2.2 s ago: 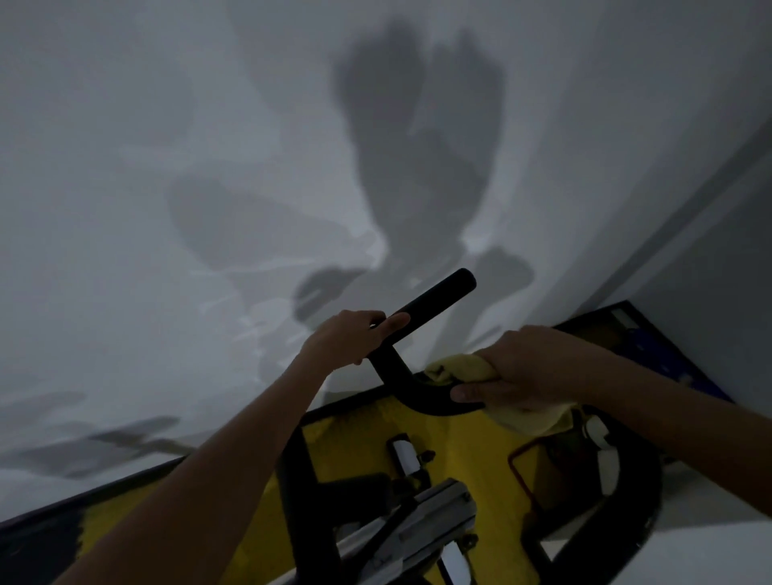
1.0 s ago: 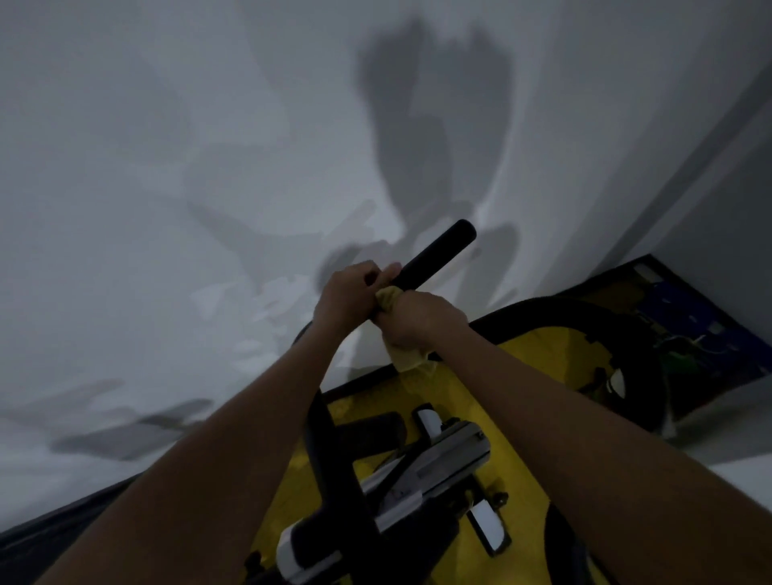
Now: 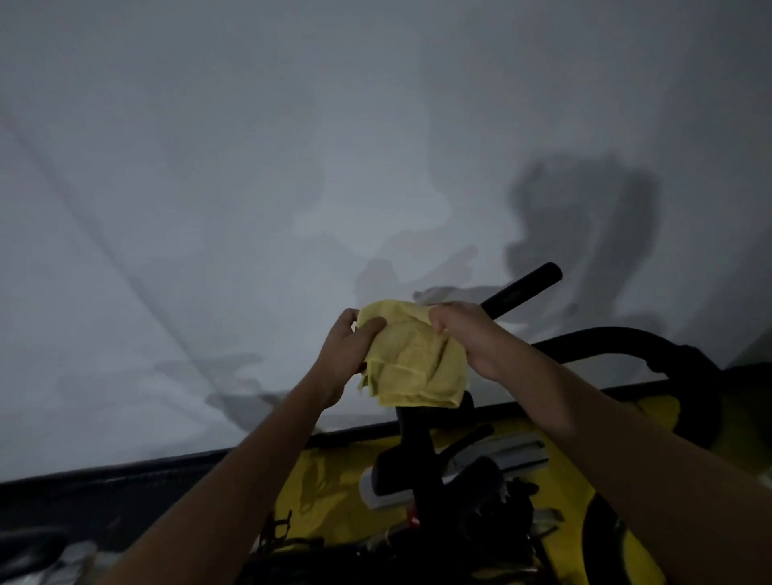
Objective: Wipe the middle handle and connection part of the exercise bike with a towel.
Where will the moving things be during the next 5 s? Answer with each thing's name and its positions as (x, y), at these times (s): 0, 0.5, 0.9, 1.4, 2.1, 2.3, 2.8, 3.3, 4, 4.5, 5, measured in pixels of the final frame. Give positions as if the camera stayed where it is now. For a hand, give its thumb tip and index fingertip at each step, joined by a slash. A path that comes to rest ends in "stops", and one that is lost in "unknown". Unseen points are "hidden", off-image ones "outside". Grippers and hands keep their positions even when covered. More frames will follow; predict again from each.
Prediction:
yellow towel: (411, 355) (410, 412) (445, 412) (435, 410) (441, 407) (439, 408) (446, 430) (436, 399) (433, 390) (440, 416) (430, 396)
left hand: (381, 318)/(377, 325) (376, 380)/(366, 383) (446, 397)/(407, 383) (440, 390)/(421, 373) (441, 419)/(410, 390) (443, 422)/(413, 391) (449, 454)/(421, 416) (428, 404)/(403, 377) (421, 379)/(406, 359) (433, 434)/(407, 400) (416, 370)/(407, 366)
right hand: (436, 330)/(420, 328) (447, 367)/(438, 361) (488, 392)/(485, 363) (498, 399)/(491, 377) (579, 467)/(646, 490) (577, 465)/(637, 486) (574, 477)/(599, 466) (571, 470)/(600, 466) (578, 465)/(605, 460) (578, 476)/(615, 481) (579, 462)/(611, 473)

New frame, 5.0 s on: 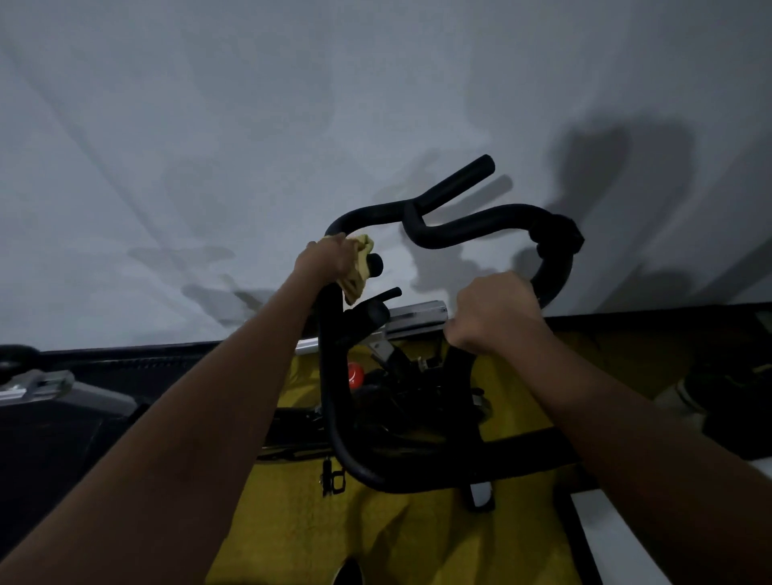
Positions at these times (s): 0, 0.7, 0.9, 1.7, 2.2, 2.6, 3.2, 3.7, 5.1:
yellow towel: (357, 268) (348, 246) (342, 255) (355, 268) (356, 240) (347, 253) (350, 242) (357, 234) (307, 310)
left hand: (343, 240)/(341, 242) (356, 250)/(342, 247) (341, 252)/(330, 258) (338, 238)/(331, 243) (355, 234)/(336, 209) (367, 253)/(358, 255) (347, 240)/(333, 242) (363, 238)/(343, 231) (295, 323)/(285, 319)

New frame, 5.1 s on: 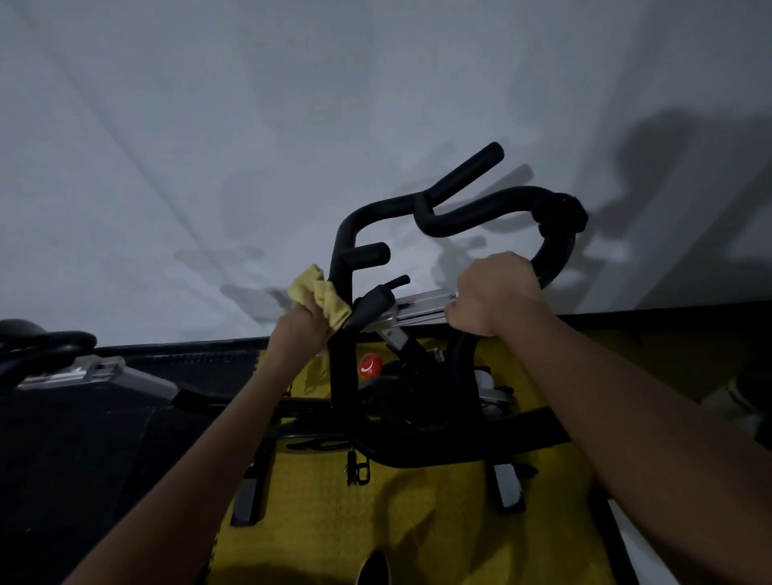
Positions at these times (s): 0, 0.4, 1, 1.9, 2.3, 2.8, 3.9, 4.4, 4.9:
yellow towel: (320, 297) (332, 290) (346, 297) (376, 252) (385, 272) (387, 265) (388, 270) (397, 260) (386, 270)
left hand: (308, 308)/(300, 306) (320, 259)/(324, 284) (338, 288)/(325, 265) (385, 212)/(399, 230) (412, 235)/(393, 251) (397, 244)/(377, 254) (406, 254)/(386, 263) (414, 249)/(395, 258) (406, 249)/(383, 260)

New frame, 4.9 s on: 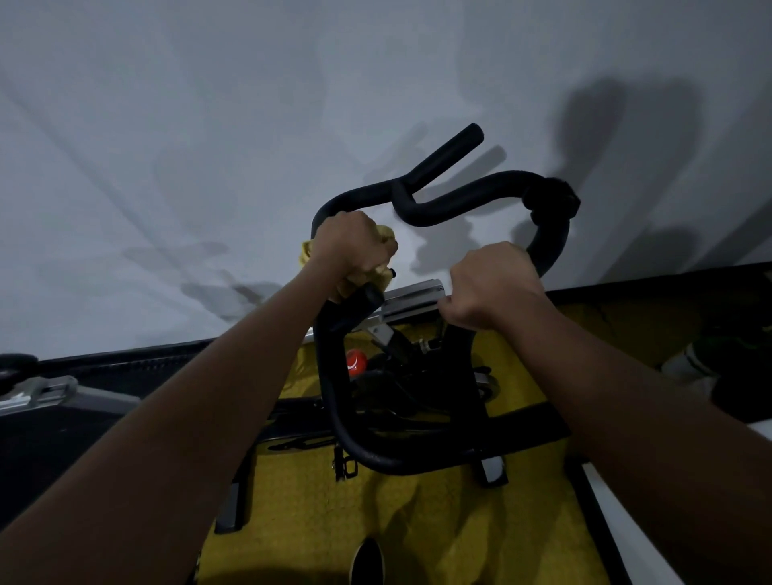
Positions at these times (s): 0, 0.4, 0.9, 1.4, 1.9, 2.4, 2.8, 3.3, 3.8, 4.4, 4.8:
yellow towel: (369, 265) (363, 243) (336, 254) (335, 292) (293, 311) (348, 309) (372, 297) (372, 292) (318, 316) (358, 305) (358, 296)
left hand: (389, 242)/(365, 255) (373, 194)/(369, 226) (338, 268)/(318, 247) (334, 298)/(336, 319) (251, 268)/(282, 289) (390, 322)/(349, 282) (381, 316)/(370, 298) (394, 308)/(376, 292) (360, 319)/(359, 297) (370, 326)/(372, 311) (397, 295)/(369, 290)

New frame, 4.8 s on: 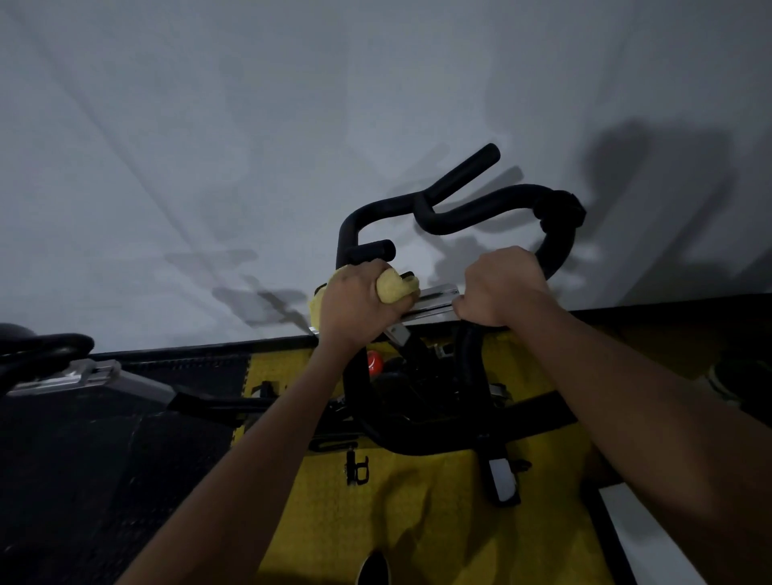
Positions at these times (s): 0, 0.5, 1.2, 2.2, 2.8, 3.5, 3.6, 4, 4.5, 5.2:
yellow towel: (380, 291) (358, 330) (342, 349) (357, 328) (368, 318) (368, 308) (367, 309) (361, 353) (377, 390) (413, 428)
left hand: (415, 291)/(390, 286) (372, 342)/(335, 306) (330, 281)/(302, 291) (353, 309)/(335, 285) (362, 270)/(365, 264) (372, 276)/(330, 260) (374, 283)/(327, 268) (376, 353)/(334, 335) (387, 394)/(341, 369) (471, 421)/(464, 416)
right hand: (457, 288)/(488, 290) (456, 291)/(488, 299) (450, 287)/(487, 293) (453, 286)/(487, 292) (453, 285)/(485, 290) (457, 287)/(486, 290) (455, 287)/(486, 290) (452, 287)/(484, 294) (447, 291)/(485, 306) (442, 306)/(468, 309)

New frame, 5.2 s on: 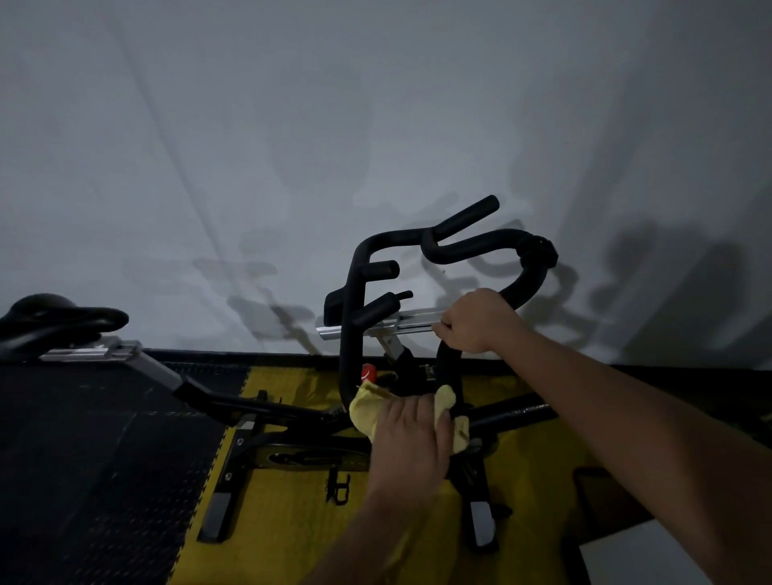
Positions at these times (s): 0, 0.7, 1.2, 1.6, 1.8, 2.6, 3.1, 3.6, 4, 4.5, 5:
yellow towel: (396, 414) (360, 401) (381, 420) (361, 406) (371, 427) (378, 412) (404, 427) (450, 364) (464, 351) (496, 408) (454, 431)
left hand: (445, 410)/(441, 411) (412, 396)/(398, 426) (435, 395)/(428, 423) (415, 398)/(401, 416) (425, 405)/(414, 417) (416, 395)/(406, 411) (438, 380)/(438, 393) (412, 312)/(411, 321) (440, 293)/(413, 306) (444, 366)/(452, 378) (425, 368)/(410, 392)
right hand: (433, 317)/(456, 325) (432, 316)/(460, 328) (431, 326)/(461, 322) (454, 327)/(477, 304) (455, 326)/(479, 298) (455, 324)/(479, 299) (469, 323)/(468, 304) (450, 343)/(454, 344) (490, 298)/(478, 297) (500, 354)/(502, 363) (436, 418)/(470, 387)

